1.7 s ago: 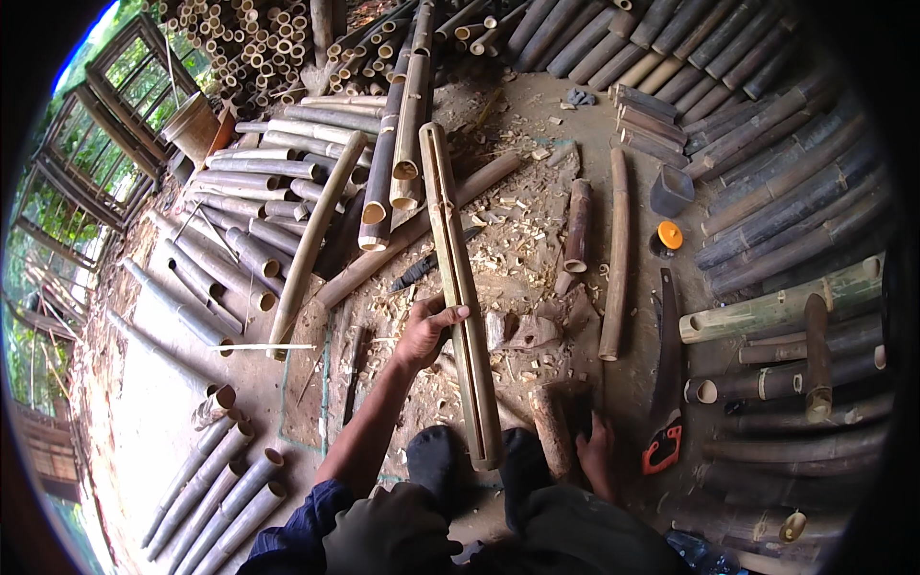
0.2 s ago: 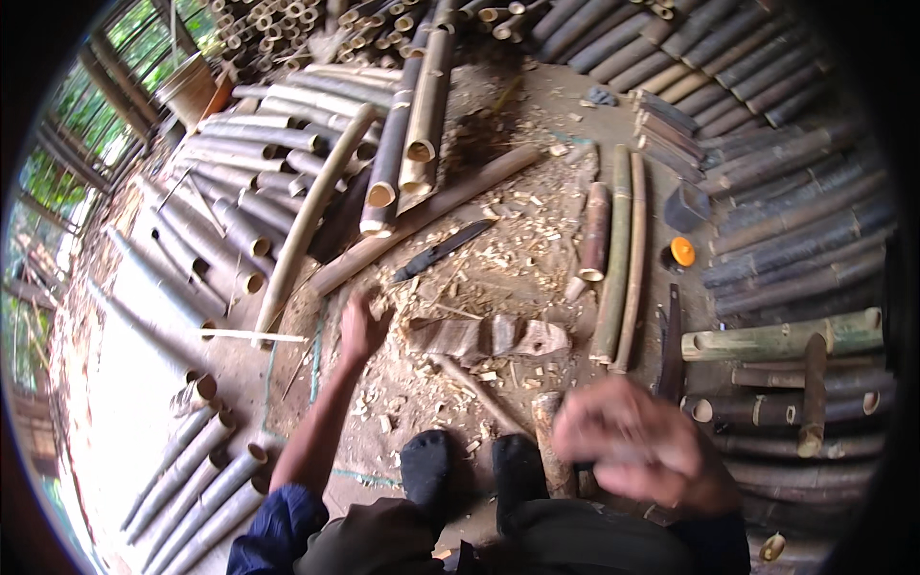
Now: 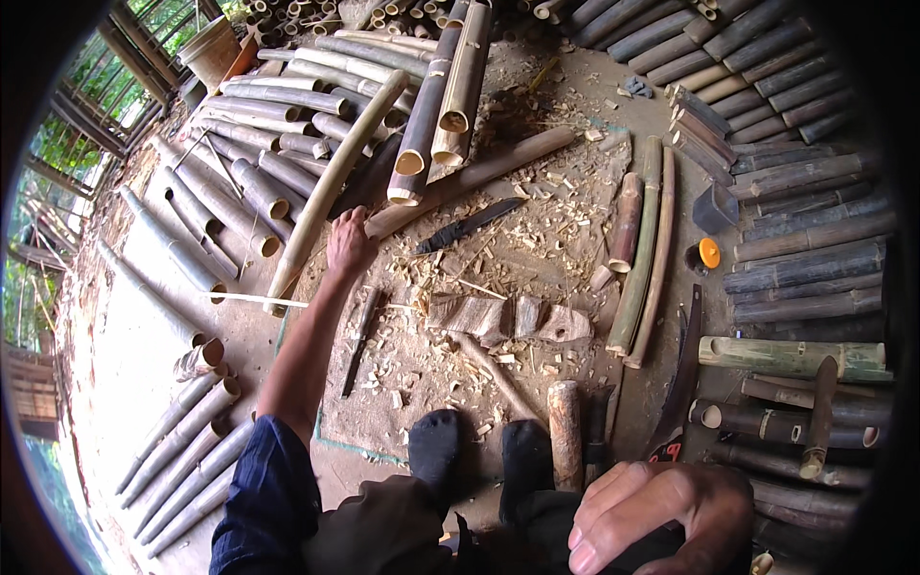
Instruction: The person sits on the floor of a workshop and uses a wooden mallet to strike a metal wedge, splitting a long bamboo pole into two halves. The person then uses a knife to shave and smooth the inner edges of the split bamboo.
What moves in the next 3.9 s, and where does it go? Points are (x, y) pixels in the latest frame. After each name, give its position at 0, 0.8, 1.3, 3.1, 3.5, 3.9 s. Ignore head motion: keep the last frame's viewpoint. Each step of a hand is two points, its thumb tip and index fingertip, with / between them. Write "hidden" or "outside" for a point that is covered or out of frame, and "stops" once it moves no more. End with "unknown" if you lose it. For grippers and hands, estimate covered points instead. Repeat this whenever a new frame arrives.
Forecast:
long pale bamboo pole: (328, 187) (331, 192) (513, 224) (693, 307) (618, 399) (640, 388)
wooden-handled metal chisel: (361, 341) (361, 341) hidden (86, 369) hidden hidden
left hand: (370, 239)/(363, 210) (323, 253)/(311, 244) (403, 268)/(405, 221) (108, 218)/(135, 202) unknown
right hand: outside (569, 409)/(558, 373) (689, 275)/(655, 210) (649, 299)/(675, 238) (548, 363)/(599, 294) (578, 363)/(628, 291)

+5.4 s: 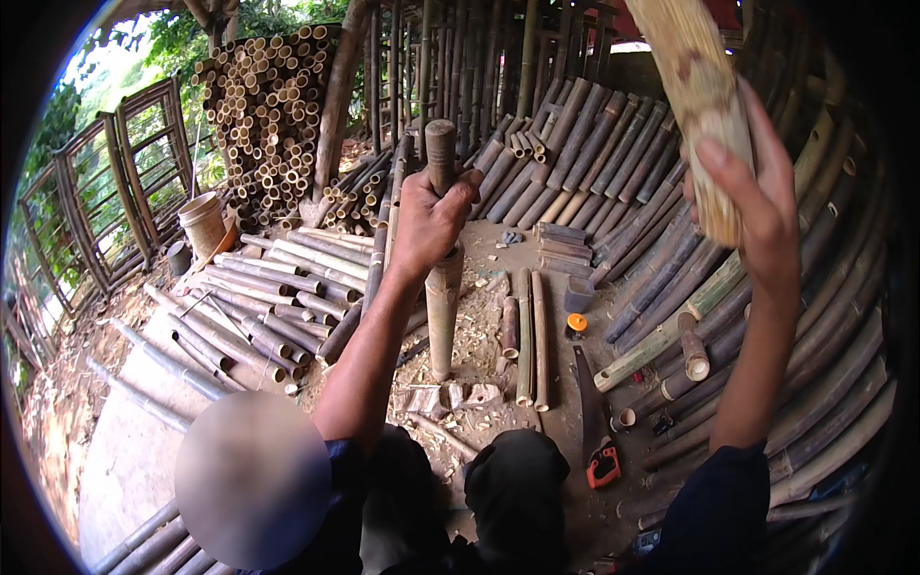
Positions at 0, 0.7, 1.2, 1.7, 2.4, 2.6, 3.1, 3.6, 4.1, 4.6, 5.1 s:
long pale bamboo pole: (441, 309) (443, 310) (429, 304) (467, 344) (469, 333) (469, 330) (470, 323) (454, 305) (452, 309) (419, 295) (431, 278)
wooden-handled metal chisel: (441, 190) (450, 202) (412, 190) (478, 266) (460, 291) (469, 290) (496, 221) (476, 192) (470, 199) (395, 176) (402, 171)
wooden log mallet: (697, 86) (494, 124) (684, 83) (513, 224) (516, 240) (522, 238) (602, 115) (631, 37) (545, 78) (559, 375) (551, 398)
left hand: (476, 174)/(470, 197) (484, 183)/(481, 200) (453, 173)/(446, 196) (525, 262)/(507, 276) (524, 320)/(516, 320) (525, 317)/(516, 320) (540, 215)/(522, 241) (515, 188)/(500, 212) (500, 187)/(489, 212) (432, 155)/(425, 173) (439, 156)/(430, 173)
right hand: (698, 162)/(692, 87) (555, 204)/(545, 109) (626, 127)/(639, 101) (479, 308)/(489, 278) (496, 343)/(504, 298) (499, 340)/(507, 293) (627, 232)/(640, 175) (688, 161)/(681, 84) (613, 187)/(612, 128) (549, 405)/(566, 399) (488, 386)/(511, 350)

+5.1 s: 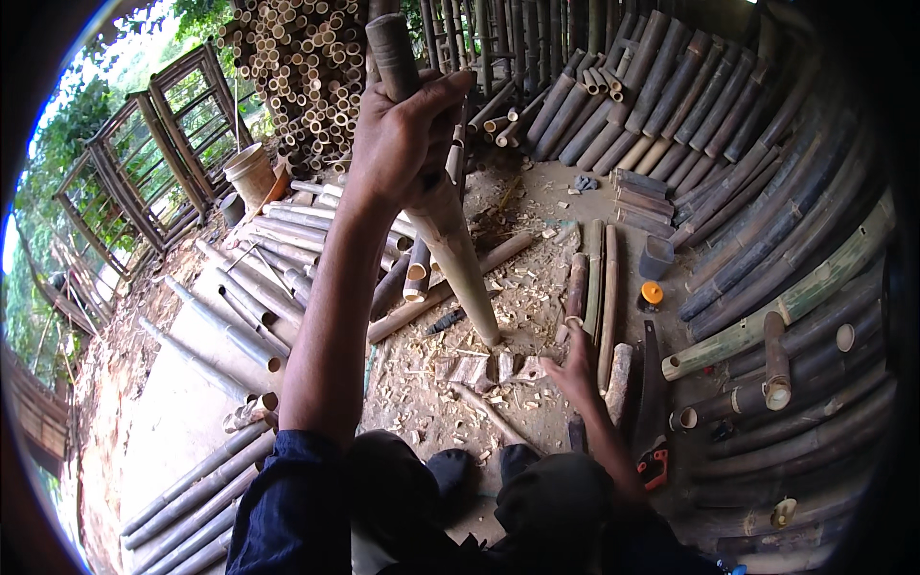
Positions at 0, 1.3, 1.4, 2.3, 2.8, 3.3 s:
long pale bamboo pole: (456, 256) (494, 194) (542, 214) (511, 411) (509, 426) (506, 433)
wooden-handled metal chisel: (405, 103) (263, 311) (358, 323) (426, 377) (426, 368) (426, 376)
left hand: (462, 78)/(449, 103) (290, 295)/(290, 301) (376, 316)/(372, 320) (458, 390)/(449, 364) (457, 379)/(450, 354) (452, 381)/(441, 357)
right hand: (547, 364)/(578, 324) (478, 231)/(493, 217) (520, 187)/(535, 184) (497, 415)/(521, 414) (498, 433)/(520, 428) (495, 439)/(516, 434)

